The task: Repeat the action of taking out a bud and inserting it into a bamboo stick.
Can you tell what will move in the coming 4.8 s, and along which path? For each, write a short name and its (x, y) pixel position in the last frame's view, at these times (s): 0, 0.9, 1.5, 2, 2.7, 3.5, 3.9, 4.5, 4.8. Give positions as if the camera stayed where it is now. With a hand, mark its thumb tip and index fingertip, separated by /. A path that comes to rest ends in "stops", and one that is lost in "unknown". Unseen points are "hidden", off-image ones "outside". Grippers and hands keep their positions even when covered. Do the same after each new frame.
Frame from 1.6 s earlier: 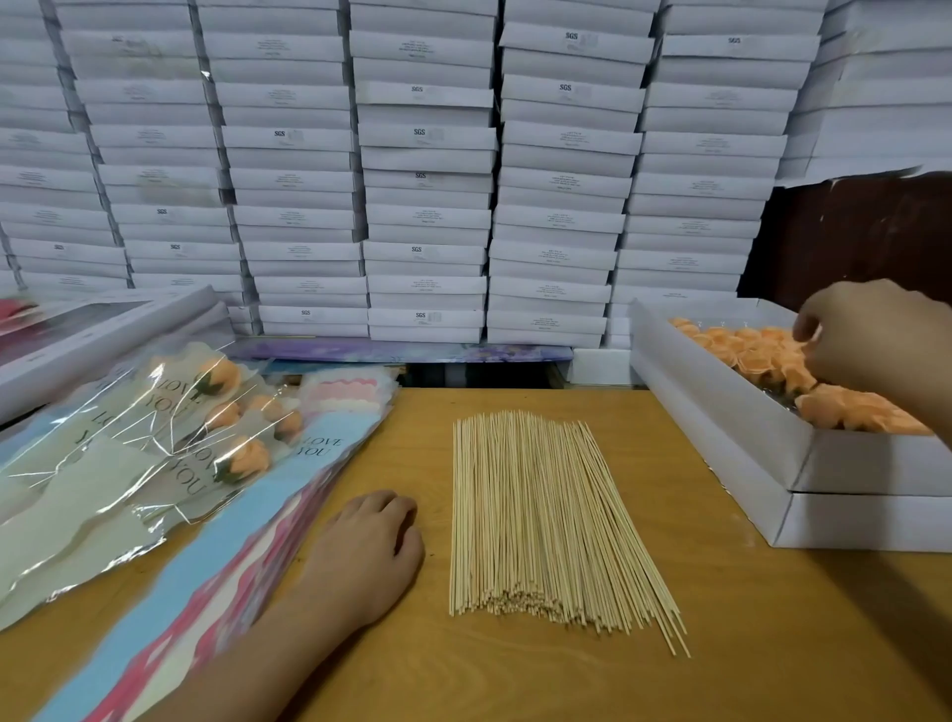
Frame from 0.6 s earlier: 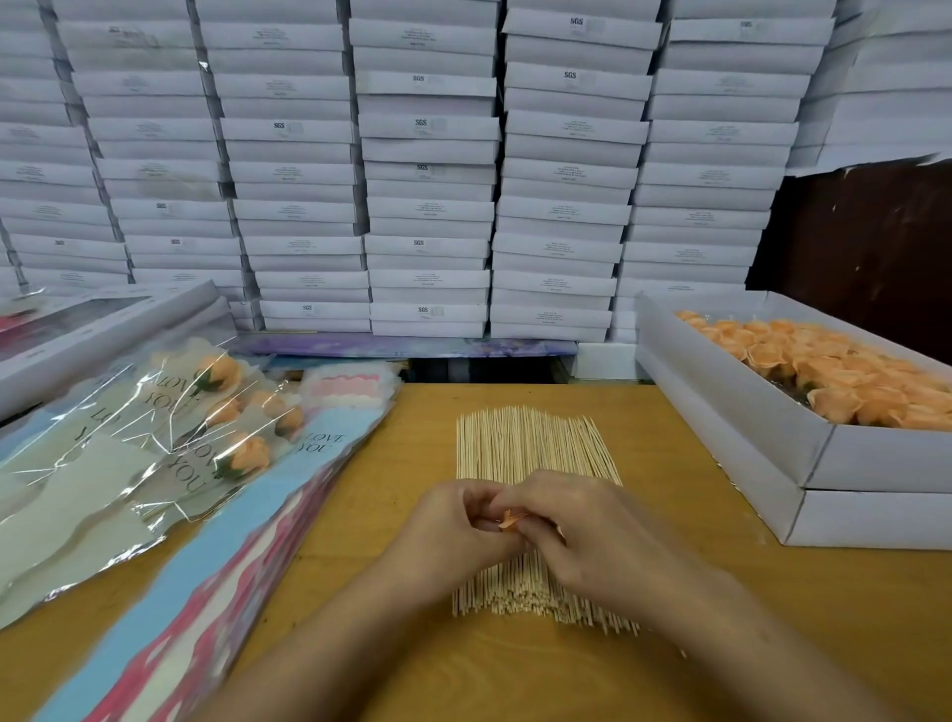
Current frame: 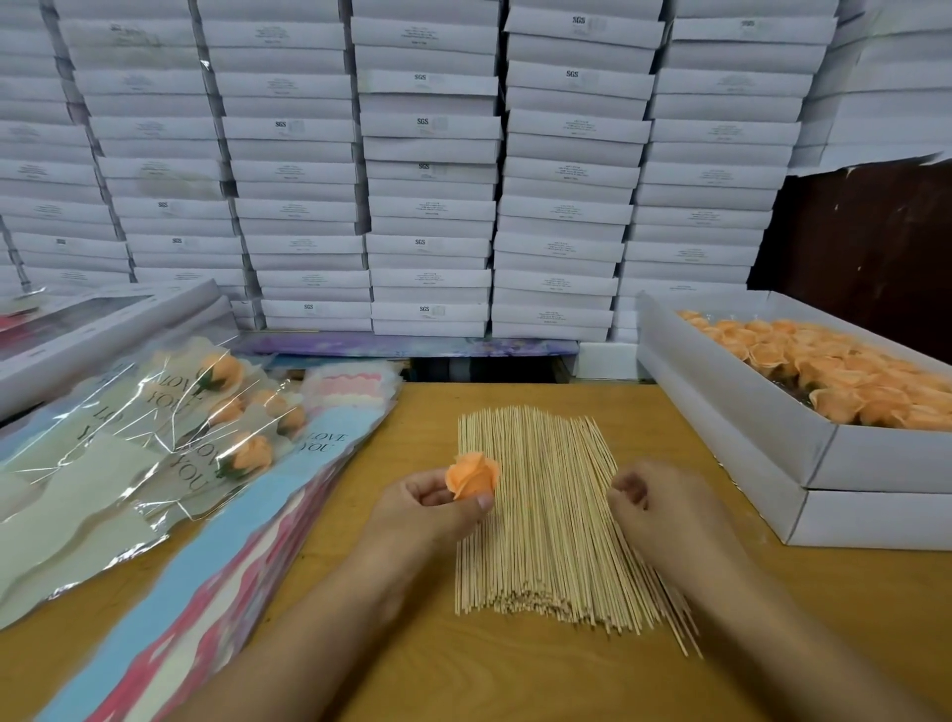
orange rose bud: (472, 476) (465, 474) (412, 446) (380, 438) stops
thin bamboo stick: hidden hidden (607, 492) (593, 511) (594, 516) (590, 518) (588, 516) (590, 512) (587, 505)
left hand: (502, 505)/(479, 476) (487, 499)/(469, 481) (422, 454)/(439, 454) (393, 438)/(403, 437) stops
right hand: (607, 488)/(603, 487) (621, 520)/(658, 528) (601, 491)/(598, 504) (604, 510)/(591, 518) (603, 514)/(591, 528) (591, 515)/(576, 513) (574, 518)/(573, 514) (578, 500)/(577, 518) (574, 497)/(569, 497)

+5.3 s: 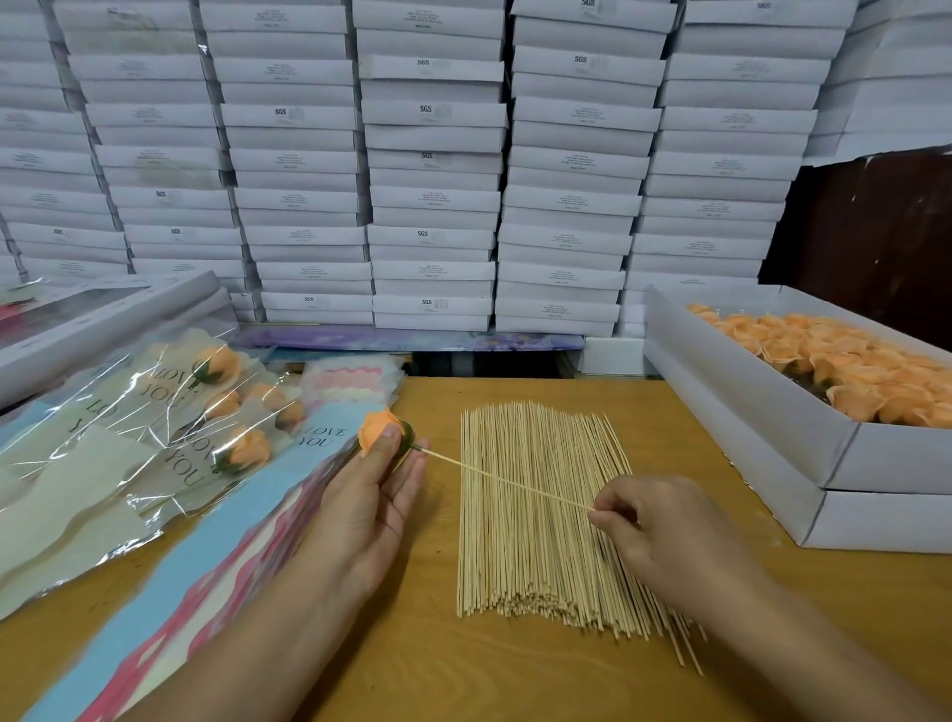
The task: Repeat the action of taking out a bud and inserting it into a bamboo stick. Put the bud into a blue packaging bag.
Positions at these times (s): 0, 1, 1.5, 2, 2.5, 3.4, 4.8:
orange rose bud: (384, 433) (389, 422) (504, 329) (541, 314) (543, 314) (542, 316) (542, 324)
thin bamboo stick: (595, 509) (544, 580) (570, 528) (589, 515) (591, 517) stops
blue LOVE YOU packaging bag: (207, 545) (207, 545) (207, 545) (241, 493) (246, 493) (248, 514) (413, 599)
left hand: (400, 433)/(408, 430) (398, 420)/(411, 423) (372, 436)/(376, 426) (300, 472)/(271, 494) (279, 481)/(275, 488) (330, 463)/(299, 495) (429, 520)/(445, 463)
right hand: (584, 501)/(584, 510) (554, 604)/(552, 617) (561, 553)/(549, 547) (574, 526)/(563, 519) (574, 521)/(565, 517) (574, 521)/(564, 513) (577, 517)/(565, 509)

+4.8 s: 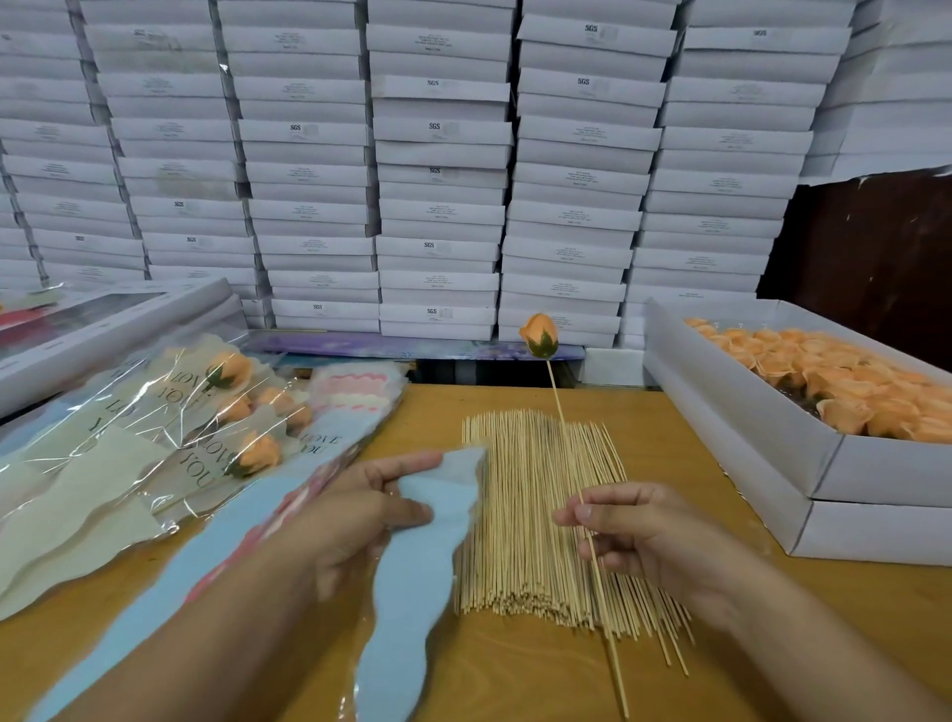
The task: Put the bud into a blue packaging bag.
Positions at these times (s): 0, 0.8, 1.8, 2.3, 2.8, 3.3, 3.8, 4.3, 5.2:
orange rose bud: (540, 335) (569, 337) (526, 336) (526, 339) (549, 314) (563, 229) (578, 231) (541, 257) (518, 271)
thin bamboo stick: (586, 525) (607, 509) (585, 526) (576, 527) (584, 492) (571, 373) (577, 377) (549, 411) (532, 447)
blue LOVE YOU packaging bag: (412, 588) (560, 612) (529, 655) (522, 682) (499, 681) (500, 688) stops
left hand: (429, 521)/(445, 466) (529, 657)/(561, 615) (511, 503)/(522, 500) (526, 524)/(539, 519) (538, 548)/(533, 524) (547, 562)/(544, 539) (547, 571)/(543, 543) (535, 546)/(531, 527) (545, 550)/(546, 531)
right hand: (570, 520)/(559, 513) (589, 501)/(576, 494) (568, 523)/(555, 513) (562, 524)/(551, 518) (569, 494)/(560, 485) (559, 372)/(557, 365) (567, 369)/(566, 365) (535, 408)/(534, 406) (517, 416)/(511, 424)

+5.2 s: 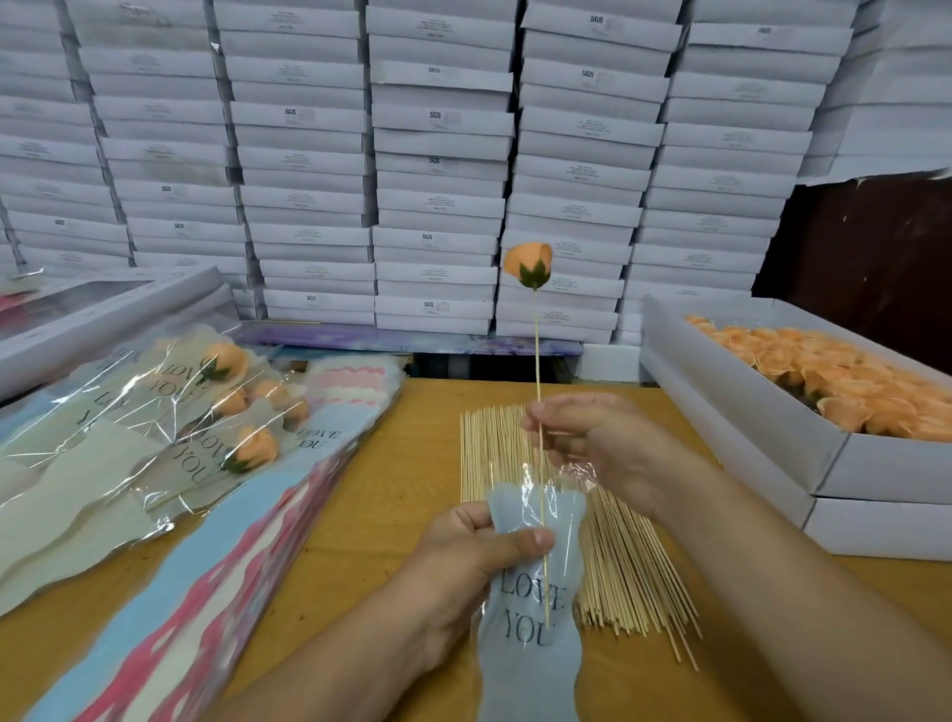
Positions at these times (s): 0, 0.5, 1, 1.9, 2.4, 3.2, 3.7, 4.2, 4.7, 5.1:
orange rose bud: (530, 265) (554, 293) (537, 347) (537, 398) (543, 419) (511, 481) (507, 491) (512, 509) (506, 516) (508, 538)
thin bamboo stick: (541, 444) (551, 484) (545, 550) (550, 596) (548, 619) (523, 660) (516, 672) (517, 685) (520, 691) (505, 706)
blue LOVE YOU packaging bag: (528, 694) (523, 699) (527, 695) (525, 695) (519, 699) (505, 687) (499, 685) (496, 686) (497, 683) (488, 691)
left hand: (558, 548)/(558, 528) (558, 556)/(558, 537) (570, 555)/(556, 535) (561, 554)/(559, 545) (559, 559)/(554, 545) (528, 531)/(535, 525) (513, 500)/(504, 498) (515, 502)/(516, 496) (512, 499)/(506, 490) (524, 509)/(500, 492)
right hand: (526, 413)/(520, 420) (545, 391)/(539, 395) (528, 421)/(526, 432) (521, 437)/(522, 438) (552, 372)/(538, 378) (521, 444)/(499, 451) (514, 439)/(493, 441) (505, 425)/(489, 419) (507, 417)/(491, 424) (497, 435)/(481, 444)

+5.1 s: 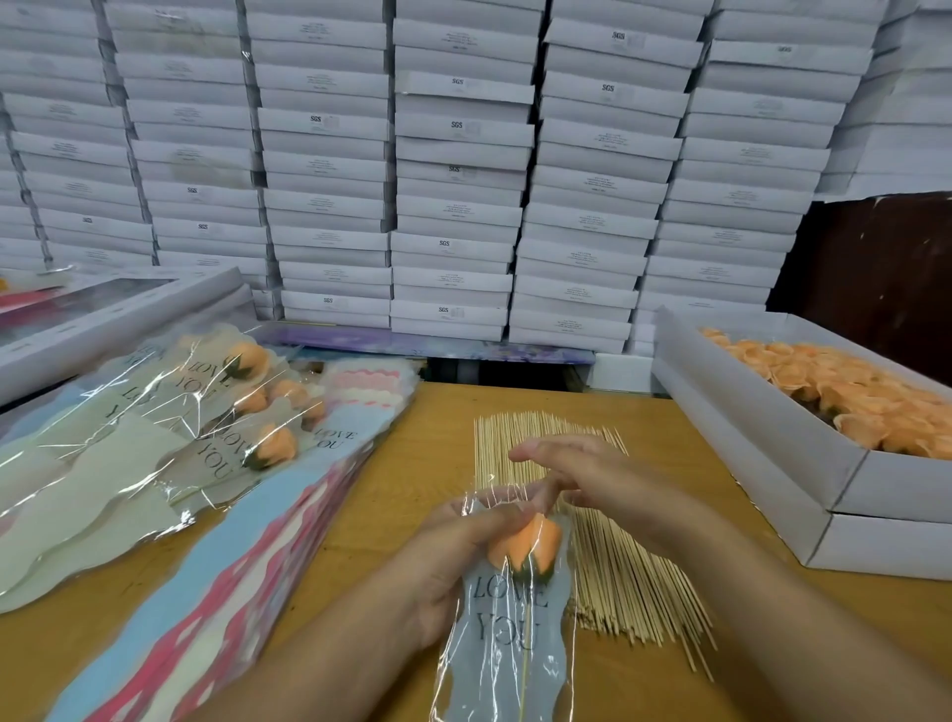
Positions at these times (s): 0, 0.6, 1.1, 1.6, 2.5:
orange rose bud: (527, 543) (508, 526) (557, 464) (571, 445) (586, 433)
thin bamboo stick: (522, 709) (540, 689) (563, 638) (573, 616) (565, 603)
blue LOVE YOU packaging bag: (506, 694) (521, 683) (545, 623) (559, 594) (558, 578)
left hand: (544, 515)/(517, 498) (502, 503)/(505, 481) (531, 484)/(550, 497) (583, 598)/(594, 575) (573, 590)/(585, 566)
right hand: (518, 441)/(500, 450) (518, 540)/(524, 549) (560, 532)/(556, 523) (574, 498)/(557, 500) (575, 496)/(561, 491)

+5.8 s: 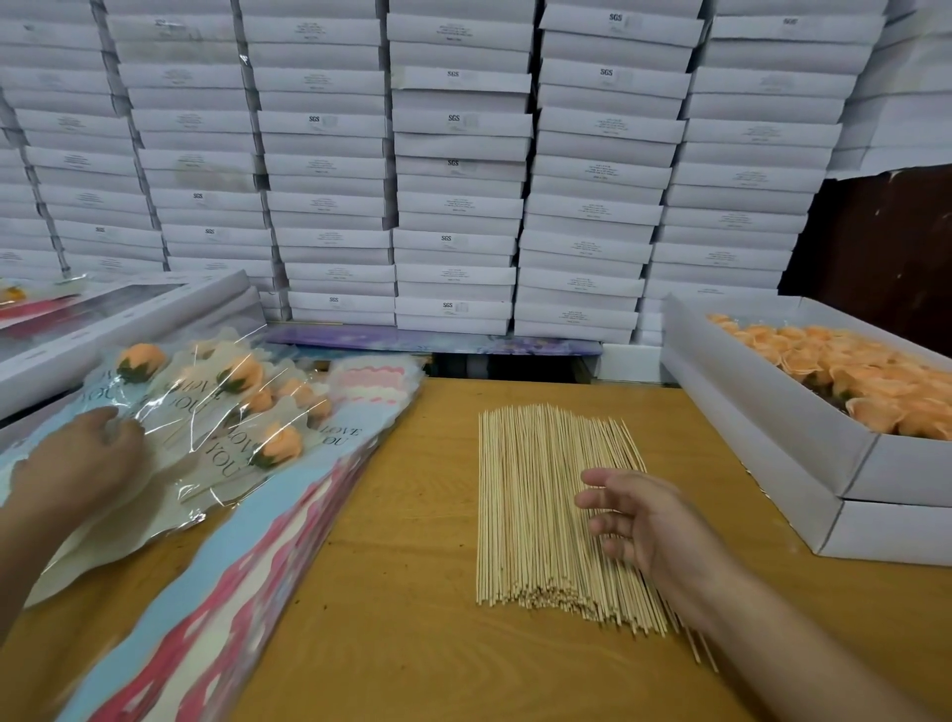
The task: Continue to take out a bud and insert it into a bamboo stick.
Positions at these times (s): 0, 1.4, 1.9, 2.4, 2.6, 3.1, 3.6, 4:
blue LOVE YOU packaging bag: (37, 462) (66, 453) stops
left hand: (135, 441)/(103, 429) (459, 488)/(452, 473) (462, 489)/(455, 472) (463, 491)/(456, 471) (464, 490)/(455, 471) (462, 491)/(455, 472) (463, 490)/(454, 469) (459, 488)/(459, 475)
right hand: (602, 481)/(575, 477) (862, 418)/(859, 421) (886, 407)/(884, 418) (862, 394)/(874, 391) (854, 406)/(859, 393) (842, 404)/(854, 419) (859, 385)/(849, 385) (718, 367)/(694, 346)

